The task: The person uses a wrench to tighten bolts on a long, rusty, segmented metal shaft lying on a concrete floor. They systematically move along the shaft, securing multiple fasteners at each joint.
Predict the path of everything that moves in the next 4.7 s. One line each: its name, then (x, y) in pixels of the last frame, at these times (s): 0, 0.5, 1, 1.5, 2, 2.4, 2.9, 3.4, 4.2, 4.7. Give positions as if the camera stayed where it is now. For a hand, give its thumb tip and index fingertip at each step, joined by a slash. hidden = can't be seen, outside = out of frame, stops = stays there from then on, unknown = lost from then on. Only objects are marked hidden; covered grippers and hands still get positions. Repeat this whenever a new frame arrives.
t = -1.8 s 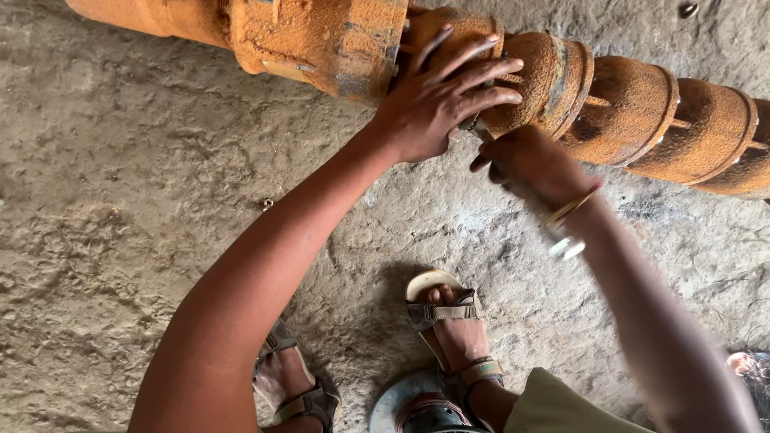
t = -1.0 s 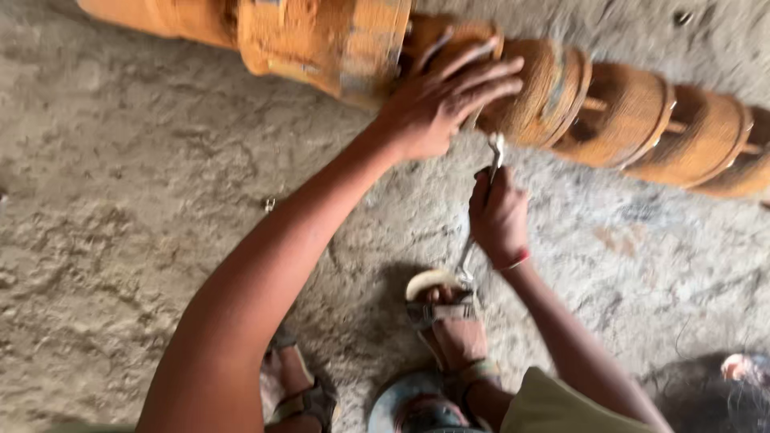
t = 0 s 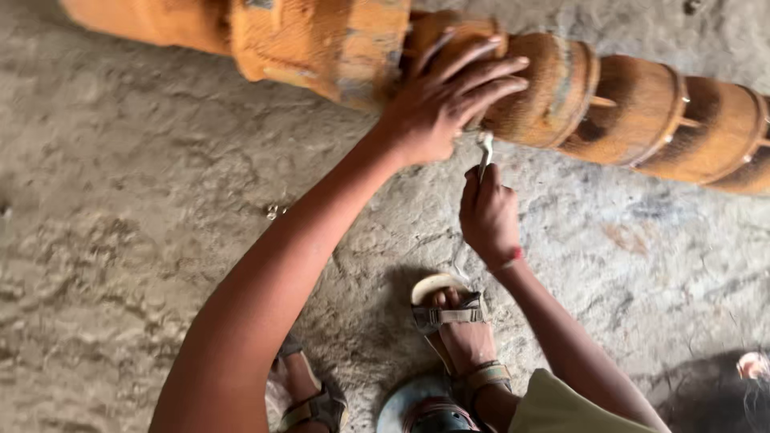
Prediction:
silver double-ended ring wrench: (478, 198) (521, 192) (482, 208) (486, 198) (493, 207) (533, 189) (492, 198) (504, 198) (562, 173) (469, 179)
long rusty segmented metal shaft: (496, 78) (504, 79) (504, 79) (497, 86) (497, 84) (499, 84) (500, 85) (498, 95) (502, 78) (503, 91)
left hand: (457, 105)/(528, 78) (456, 95)/(526, 77) (460, 107)/(525, 77) (457, 101)/(527, 77) (453, 100)/(529, 75) (448, 98)/(528, 73) (448, 107)/(533, 73) (444, 115)/(520, 70) (448, 98)/(527, 72) (450, 108)/(532, 74)
right hand: (473, 164)/(474, 169) (482, 172)/(493, 170) (478, 171)/(477, 181) (473, 163)/(480, 159) (486, 175)/(483, 187) (497, 179)/(491, 179) (491, 170)/(489, 170) (474, 180)/(488, 178) (522, 178)/(497, 164) (464, 171)/(472, 156)

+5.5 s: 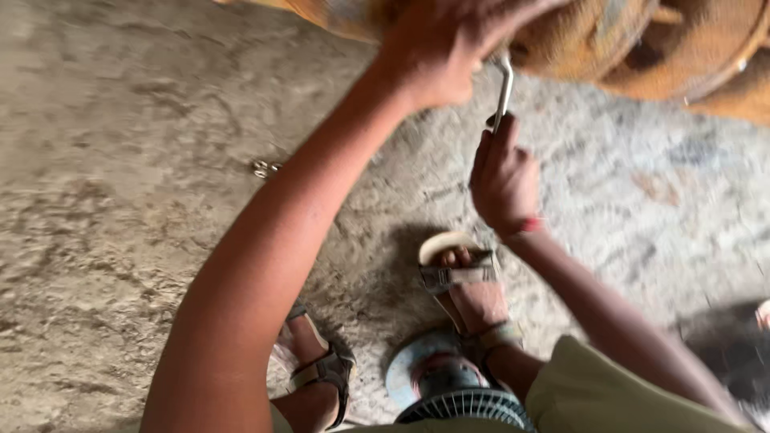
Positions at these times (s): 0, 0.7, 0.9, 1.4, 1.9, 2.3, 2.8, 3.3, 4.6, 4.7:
silver double-ended ring wrench: (497, 138) (600, 93) (503, 140) (502, 139) (515, 152) (395, 52) outside outside outside outside
long rusty segmented metal shaft: (527, 18) outside (533, 19) (531, 1) outside outside (470, 4) outside outside outside
left hand: (473, 45)/outside (460, 35)/outside (470, 46)/outside (479, 46)/outside (499, 128)/(471, 117) (458, 11)/(433, 37) outside outside outside outside
right hand: (485, 124)/(502, 106) (541, 94)/(541, 102) (493, 125)/(505, 112) (494, 141)/(499, 130) (498, 169)/(496, 153) (502, 54)/(492, 61) (473, 38)/(467, 44) (466, 27)/(460, 38) (450, 43)/(442, 52) (452, 41)/(443, 44)

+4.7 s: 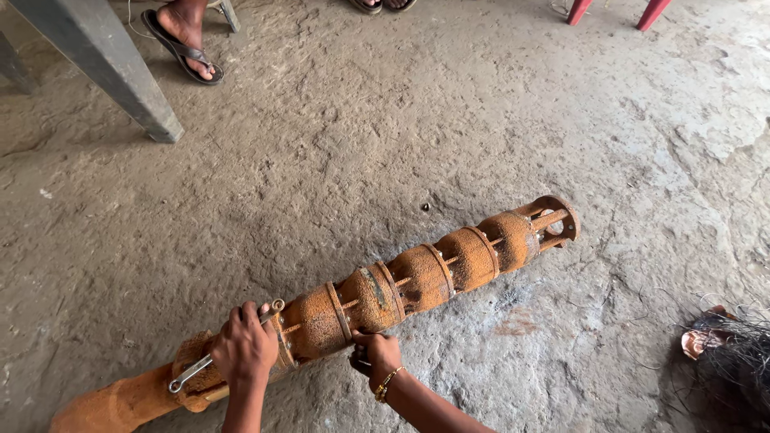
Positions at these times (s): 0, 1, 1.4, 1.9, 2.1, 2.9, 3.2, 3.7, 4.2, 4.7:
silver double-ended ring wrench: (226, 346) (228, 350) (239, 340) (240, 337) (243, 334) (242, 332) (242, 333) (250, 323) (258, 313) (365, 282)
long rusty segmented metal shaft: (342, 310) (347, 311) (356, 305) (357, 302) (359, 300) (360, 298) (360, 299) (361, 297) (361, 294) (370, 310)
left hand: (260, 310)/(250, 311) (270, 315)/(255, 312) (271, 305)/(260, 310) (270, 294)/(259, 297) (270, 292)/(260, 295) (270, 298)/(252, 280) (270, 294)/(254, 280) unknown
right hand: (354, 332)/(351, 336) (358, 327)/(361, 334) (367, 328)/(368, 335) (368, 325)/(364, 327) (368, 320)/(367, 329) (372, 324)/(369, 327) (370, 320)/(366, 324) outside (423, 340)/(408, 324) (387, 329)/(392, 309)

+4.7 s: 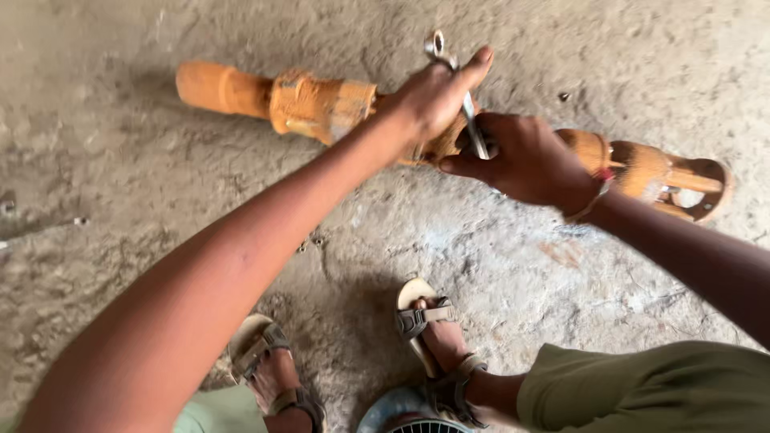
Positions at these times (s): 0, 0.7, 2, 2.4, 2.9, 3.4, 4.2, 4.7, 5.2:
silver double-ended ring wrench: (466, 106) (511, 200) (443, 208) (441, 189) (476, 209) (460, 206) (503, 167) (448, 203) (475, 210)
left hand: (479, 51)/(439, 115) (417, 153)/(438, 86) (417, 187)/(453, 109) stops
right hand: (455, 159)/(469, 150) (488, 189)/(490, 186) (432, 200)/(452, 183) (434, 186)/(435, 182) (461, 196)/(464, 191) (446, 168)/(458, 146) (471, 155)/(472, 159) (438, 205)/(456, 191) (468, 197)/(469, 196)

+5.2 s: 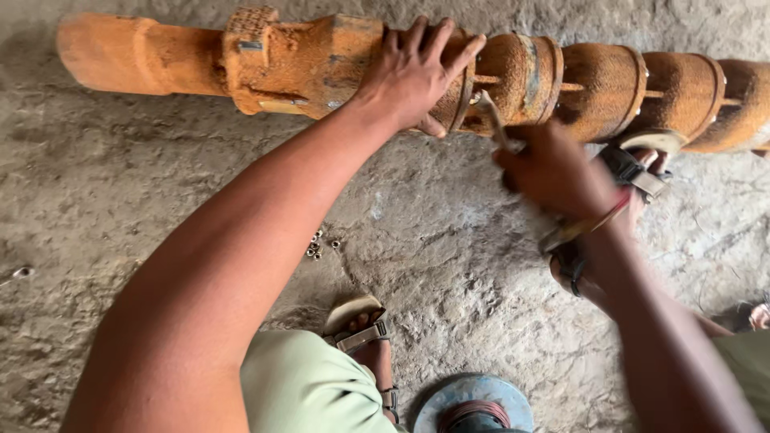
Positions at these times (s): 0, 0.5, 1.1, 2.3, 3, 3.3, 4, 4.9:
silver double-ended ring wrench: (517, 171) (525, 150) (495, 213) (495, 181) (520, 148) (464, 156) (550, 106) (485, 179)
right hand: (509, 157)/(507, 151) (503, 130)/(510, 110) (491, 201)/(491, 196) (487, 181)/(494, 172) (496, 121)/(500, 119) (457, 160)/(465, 157) (513, 107)/(514, 107) (485, 183)/(488, 182)

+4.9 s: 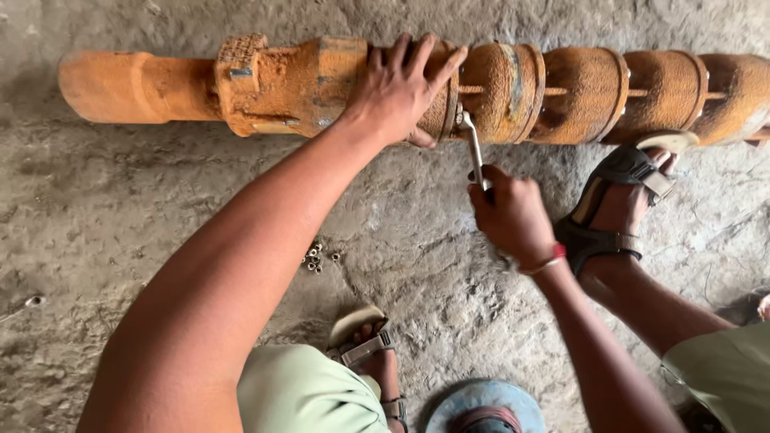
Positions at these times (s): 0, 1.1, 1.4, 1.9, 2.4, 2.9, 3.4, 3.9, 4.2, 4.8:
silver double-ended ring wrench: (481, 184) (478, 186) (486, 181) (529, 129) (468, 73) (464, 173) (450, 153) (652, 129) (652, 146) (652, 182)
long rusty segmented metal shaft: (455, 91) (449, 91) (452, 92) (450, 92) (448, 94) (454, 91) (443, 92) stops
left hand: (431, 157)/(461, 44) (422, 155)/(456, 46) (425, 153)/(461, 47) (434, 158)/(468, 34) (430, 158)/(462, 37) (431, 157)/(466, 37) (439, 153)/(463, 42) (441, 104)/(427, 120) (442, 88)/(440, 78) (429, 95)/(425, 85)
right hand: (481, 187)/(484, 186) (466, 180)/(478, 166) (474, 177)/(479, 174) (496, 133)/(503, 146) (456, 103)/(470, 120) (458, 174)/(464, 177) (450, 148)/(452, 162) (611, 104)/(577, 119) (701, 24)/(680, 37) (627, 213)/(651, 203)

